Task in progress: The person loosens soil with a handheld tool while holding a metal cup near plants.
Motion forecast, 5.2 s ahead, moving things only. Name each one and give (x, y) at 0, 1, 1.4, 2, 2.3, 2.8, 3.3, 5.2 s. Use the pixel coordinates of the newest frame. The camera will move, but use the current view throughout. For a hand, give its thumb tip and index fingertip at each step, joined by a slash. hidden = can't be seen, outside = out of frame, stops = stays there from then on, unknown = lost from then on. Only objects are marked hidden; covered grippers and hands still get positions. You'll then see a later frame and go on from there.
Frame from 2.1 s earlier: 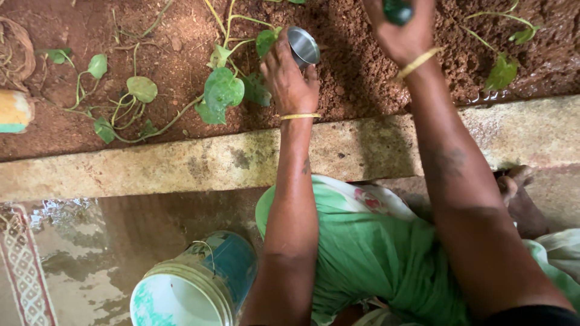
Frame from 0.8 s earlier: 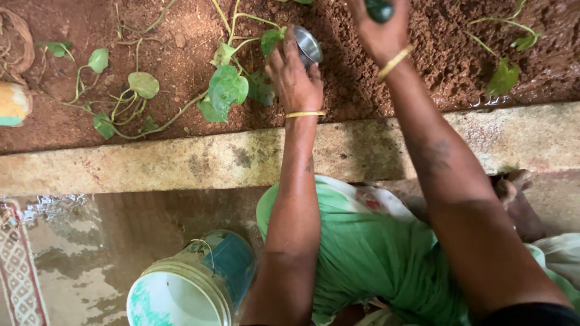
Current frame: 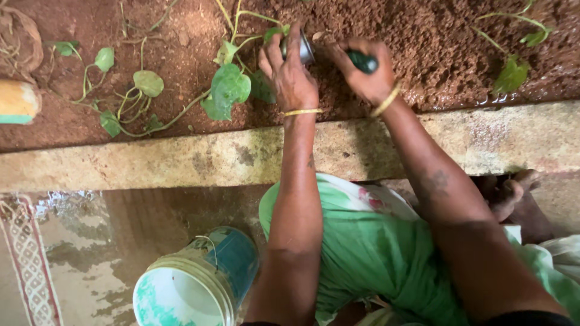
small steel cup: (298, 49) (267, 37) (264, 36) (262, 38) (260, 36) (266, 50) (171, 249) hidden
green-handled screwdriver: (349, 56) (388, 39) (354, 74) (334, 76) (338, 38) (353, 79) (434, 69) hidden
left hand: (297, 73)/(295, 26) (295, 46)/(244, 28) (294, 43)/(243, 33) (291, 41)/(253, 32) (289, 42)/(248, 32) (290, 53)/(247, 42) (204, 249)/(160, 245) (231, 280)/(226, 269)
right hand: (340, 53)/(340, 57) (366, 44)/(368, 45) (344, 70)/(341, 71) (324, 71)/(328, 78) (326, 35)/(324, 35) (347, 80)/(344, 76) (443, 55)/(452, 57) unknown

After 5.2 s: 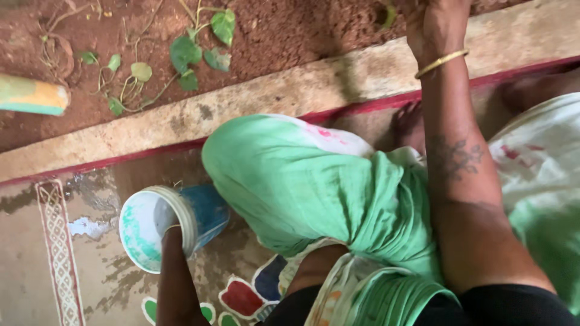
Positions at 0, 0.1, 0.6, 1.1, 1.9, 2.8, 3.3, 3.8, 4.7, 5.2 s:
small steel cup: hidden hidden (150, 229) (128, 215) outside outside outside outside outside outside
left hand: (189, 219)/(188, 214) (191, 225)/(191, 221) (158, 230)/(159, 234) (141, 212)/(139, 219) (187, 6)/outside (226, 4)/outside (235, 0)/outside outside outside outside

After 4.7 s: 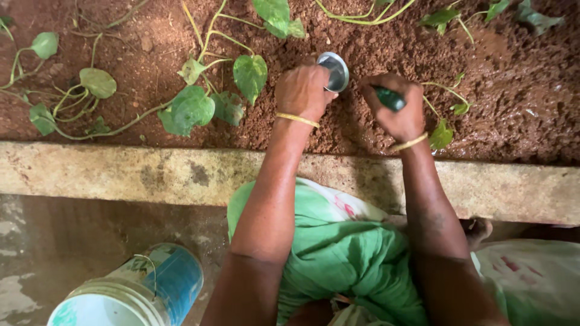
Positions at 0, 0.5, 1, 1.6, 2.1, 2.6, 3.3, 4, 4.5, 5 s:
small steel cup: (331, 72) (331, 73) (334, 69) (331, 71) (329, 61) (328, 62) (328, 64) (327, 56) (329, 57) (335, 65)
green-handled screwdriver: (378, 90) (381, 70) (379, 70) (373, 84) (369, 87) (373, 71) (373, 83) (390, 87) (407, 90) (381, 101)
left hand: (334, 94)/(324, 83) (337, 96)/(322, 83) (342, 94)/(325, 80) (337, 90)/(325, 73) (331, 87)/(324, 65) (326, 86)/(322, 64) (327, 87)/(324, 65) (332, 81)/(325, 55) (329, 83)/(323, 63) (335, 89)/(330, 71)
right hand: (377, 81)/(370, 79) (379, 61)/(372, 60) (376, 62)/(369, 58) (371, 80)/(367, 75) (366, 79)/(362, 78) (373, 60)/(366, 58) (373, 78)/(366, 77) (374, 86)/(368, 82) (392, 87)/(384, 85) (381, 87)/(376, 93)

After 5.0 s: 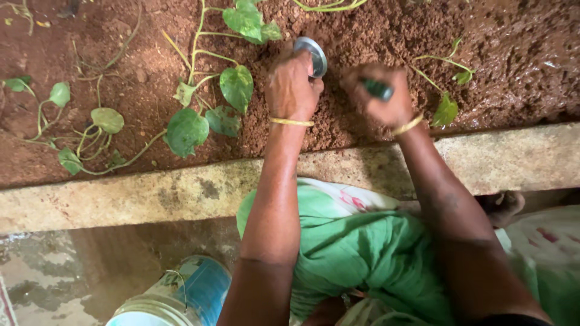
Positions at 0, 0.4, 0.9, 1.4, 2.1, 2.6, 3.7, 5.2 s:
small steel cup: (310, 58) (314, 58) (315, 58) (318, 59) (317, 58) (318, 59) (307, 59) (295, 66)
green-handled screwdriver: (366, 84) (382, 52) (392, 56) (405, 51) (387, 56) (401, 47) (369, 61) (335, 51)
left hand: (316, 82)/(307, 65) (319, 82)/(308, 68) (321, 81)/(309, 62) (321, 82)/(312, 61) (321, 81)/(312, 59) (320, 79)/(311, 59) (311, 78)/(297, 61) (301, 82)/(287, 65)
right hand: (363, 70)/(360, 77) (369, 34)/(366, 37) (380, 42)/(374, 48) (389, 33)/(380, 36) (380, 36)/(375, 40) (385, 32)/(380, 38) (354, 47)/(347, 49) (327, 48)/(326, 50)

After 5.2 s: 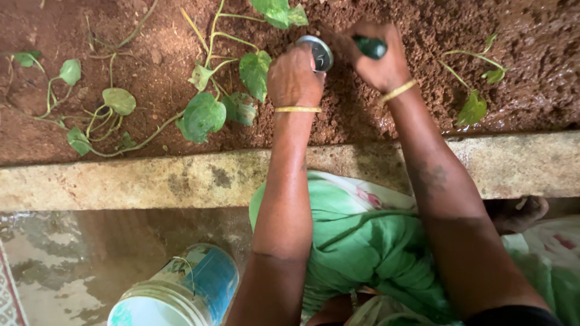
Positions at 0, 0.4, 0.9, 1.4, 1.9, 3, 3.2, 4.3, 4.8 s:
small steel cup: (314, 54) (316, 57) (319, 56) (321, 65) (323, 68) (321, 64) (321, 61) (319, 61) (319, 55)
green-handled screwdriver: (357, 41) (344, 44) (373, 45) (395, 40) (381, 48) (366, 33) (386, 37) (400, 72) (372, 79)
left hand: (320, 72)/(307, 53) (319, 72)/(309, 56) (322, 73)/(311, 56) (315, 76)/(311, 69) (333, 83)/(315, 72) (327, 82)/(313, 68) (330, 78)/(311, 66) (327, 70)/(308, 50) (329, 69)/(311, 55)
right hand: (349, 37)/(348, 40) (336, 34)/(332, 36) (357, 40)/(354, 42) (370, 45)/(367, 46) (362, 44)/(356, 50) (349, 27)/(344, 33) (358, 35)/(352, 41) (385, 60)/(375, 70) (359, 76)/(356, 76)

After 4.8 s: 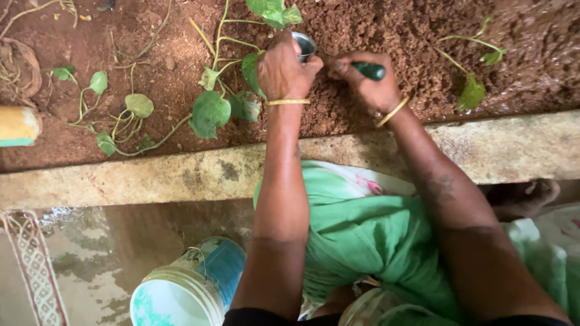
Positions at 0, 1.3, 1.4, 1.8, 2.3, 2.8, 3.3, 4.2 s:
green-handled screwdriver: (354, 66) (355, 20) (333, 37) (366, 19) (394, 31) (383, 46) (366, 46) (361, 68)
left hand: (312, 60)/(292, 48) (307, 65)/(291, 60) (308, 65)/(290, 59) (314, 68)/(295, 64) (320, 71)/(301, 64) (318, 57)/(299, 55) (317, 60)/(297, 50) (317, 61)/(300, 58)
right hand: (341, 64)/(339, 65) (339, 14)/(333, 20) (324, 30)/(323, 37) (348, 16)/(343, 24) (372, 30)/(366, 37) (371, 37)/(365, 43) (356, 38)/(353, 43) (349, 61)/(347, 65)

